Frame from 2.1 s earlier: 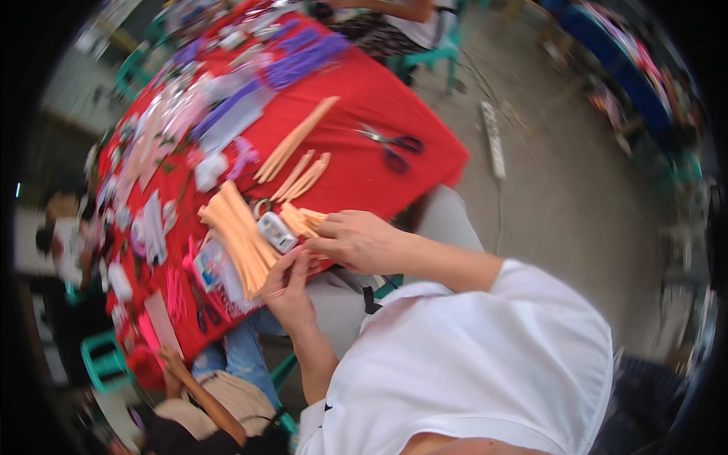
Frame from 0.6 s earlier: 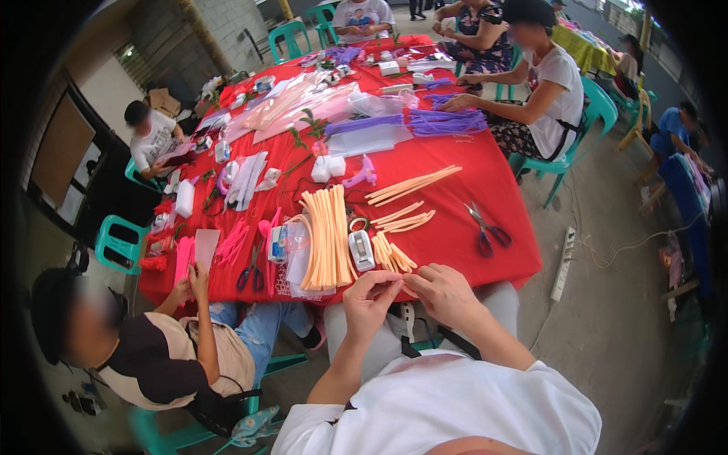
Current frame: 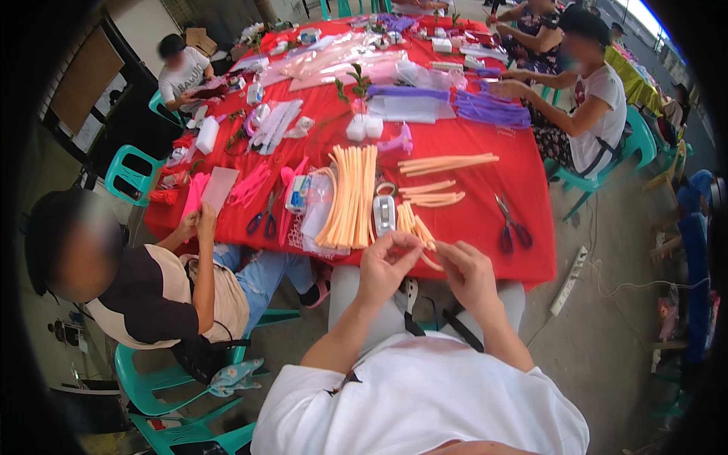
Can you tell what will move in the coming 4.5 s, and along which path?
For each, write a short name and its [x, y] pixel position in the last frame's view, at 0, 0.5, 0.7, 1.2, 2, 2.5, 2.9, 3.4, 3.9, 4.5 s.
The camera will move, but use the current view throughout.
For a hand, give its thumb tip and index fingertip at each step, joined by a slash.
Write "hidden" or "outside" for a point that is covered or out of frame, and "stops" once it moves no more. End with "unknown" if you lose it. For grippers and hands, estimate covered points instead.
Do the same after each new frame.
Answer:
short peach pipe cleaner: [429, 260] [431, 258] [430, 261] [428, 262] [429, 250] [428, 248] [429, 247] [394, 224] [391, 224] hidden
left hand: [418, 250]/[416, 241] [419, 249]/[417, 237] [420, 251]/[417, 235] [419, 250]/[414, 235] [414, 242]/[404, 231] [415, 241]/[405, 231] [416, 241]/[407, 232] [371, 219]/[364, 214] [372, 212]/[366, 206] [423, 189]/[421, 185]
right hand: [445, 258]/[440, 244] [439, 260]/[435, 243] [439, 262]/[433, 246] [438, 261]/[431, 247] [433, 259]/[442, 249] [434, 256]/[443, 254] [436, 256]/[444, 253] [441, 249]/[451, 221] [482, 259]/[484, 258] [482, 268]/[482, 262]

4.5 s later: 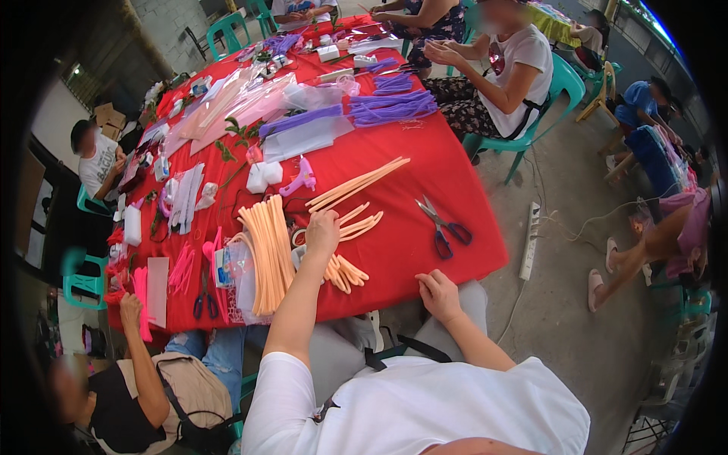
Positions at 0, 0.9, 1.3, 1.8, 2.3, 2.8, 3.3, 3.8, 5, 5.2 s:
short peach pipe cleaner: hidden hidden [345, 211] [384, 284] [389, 296] [368, 316] [359, 327] [352, 323] [348, 307] hidden
left hand: [338, 221]/[335, 217] [334, 224]/[330, 221] [331, 222]/[328, 216] [372, 312]/[368, 305] [362, 317]/[362, 307] [341, 299]/[338, 290] [344, 310]/[336, 296] [339, 309]/[331, 301] [330, 300]/[319, 297] [321, 261]/[315, 257]
right hand: [423, 283]/[421, 278] [425, 281]/[422, 277] [418, 273]/[415, 268] [398, 255]/[384, 253] [392, 267]/[385, 258] [374, 299]/[361, 282] [365, 310]/[355, 297] [355, 323]/[349, 301] [358, 321]/[367, 311] [371, 305]/[370, 273]

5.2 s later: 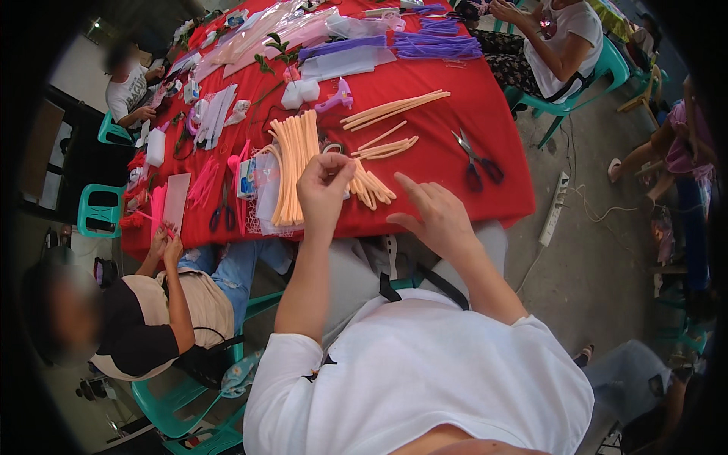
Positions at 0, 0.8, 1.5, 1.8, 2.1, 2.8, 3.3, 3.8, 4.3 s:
short peach pipe cleaner: hidden hidden [422, 182] [420, 193] [416, 208] [388, 230] [384, 234] [386, 235] [374, 217]
left hand: [351, 166]/[345, 162] [361, 143]/[359, 140] [385, 192]/[384, 186] [367, 195]/[366, 185] [379, 211]/[377, 203] [370, 207]/[360, 191] [369, 208]/[358, 186] [369, 208]/[359, 193] [359, 202]/[344, 189]
right hand: [397, 215]/[400, 180] [426, 187]/[428, 172] [440, 169]/[425, 168] [445, 176]/[424, 171] [430, 191]/[417, 178] [399, 213]/[394, 201] [394, 216]/[390, 205] [393, 218]/[390, 207] [381, 234]/[396, 220]

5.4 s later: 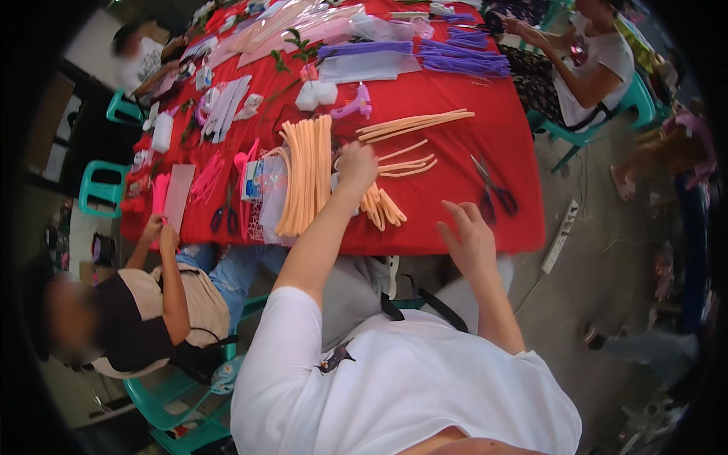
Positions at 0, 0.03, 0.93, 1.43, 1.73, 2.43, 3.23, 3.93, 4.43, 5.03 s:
short peach pipe cleaner: [403, 151] [403, 151] [452, 211] [411, 268] [401, 282] [388, 258] [385, 258] hidden hidden hidden
left hand: [374, 159]/[368, 155] [378, 158]/[373, 153] [420, 229]/[421, 219] [394, 247]/[390, 231] [392, 263]/[386, 239] [381, 260]/[372, 244] [368, 252]/[353, 241] [381, 166]/[378, 160] [381, 158]/[379, 155] [378, 153]/[379, 148]
right hand: [442, 225]/[447, 202] [444, 224]/[449, 202] [487, 192]/[472, 187] [430, 246]/[422, 239] [409, 273]/[410, 261] [392, 279]/[397, 261] [387, 278]/[407, 269] [439, 223]/[444, 203] [439, 211]/[441, 197] [434, 217]/[434, 206]

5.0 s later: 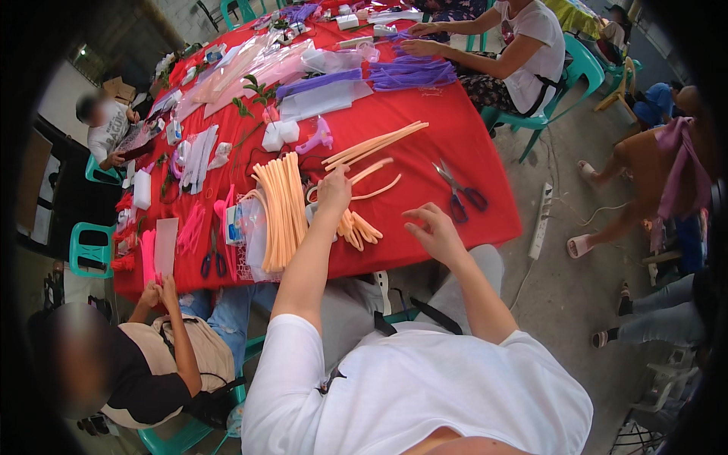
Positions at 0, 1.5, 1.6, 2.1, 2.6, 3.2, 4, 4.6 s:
short peach pipe cleaner: [366, 173] [391, 260] [391, 261] [380, 246] [376, 247] [372, 249] hidden hidden
left hand: [347, 179]/[347, 175] [384, 240]/[384, 223] [383, 240]/[383, 224] [360, 236]/[360, 226] [348, 234]/[349, 224] [350, 240]/[349, 231] [350, 200]/[349, 198] [374, 193]/[370, 189]
right hand: [408, 228]/[406, 218] [397, 244]/[389, 224] [398, 246]/[388, 225] [380, 263]/[384, 232] [375, 264]/[387, 243] [377, 266]/[394, 255] [410, 233]/[414, 199] [431, 219]/[433, 204]

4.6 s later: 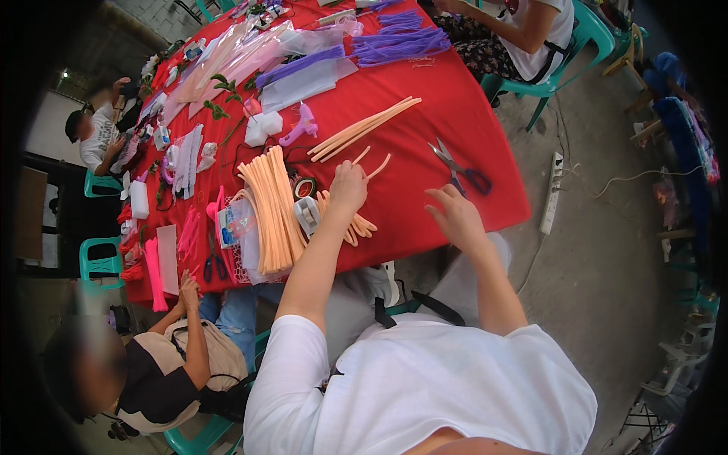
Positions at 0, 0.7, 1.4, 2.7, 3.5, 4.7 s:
short peach pipe cleaner: [377, 171] [418, 202] [386, 286] [356, 278] [351, 286] hidden
left hand: [368, 179]/[364, 175] [386, 243]/[388, 235] [372, 262]/[361, 238] [344, 263]/[325, 252] [329, 275]/[305, 264] [349, 185]/[340, 181]
right hand: [429, 208]/[430, 191] [440, 177]/[429, 179] [390, 266]/[387, 256] [366, 296]/[353, 257] [364, 301]/[373, 277] [408, 225]/[409, 200]

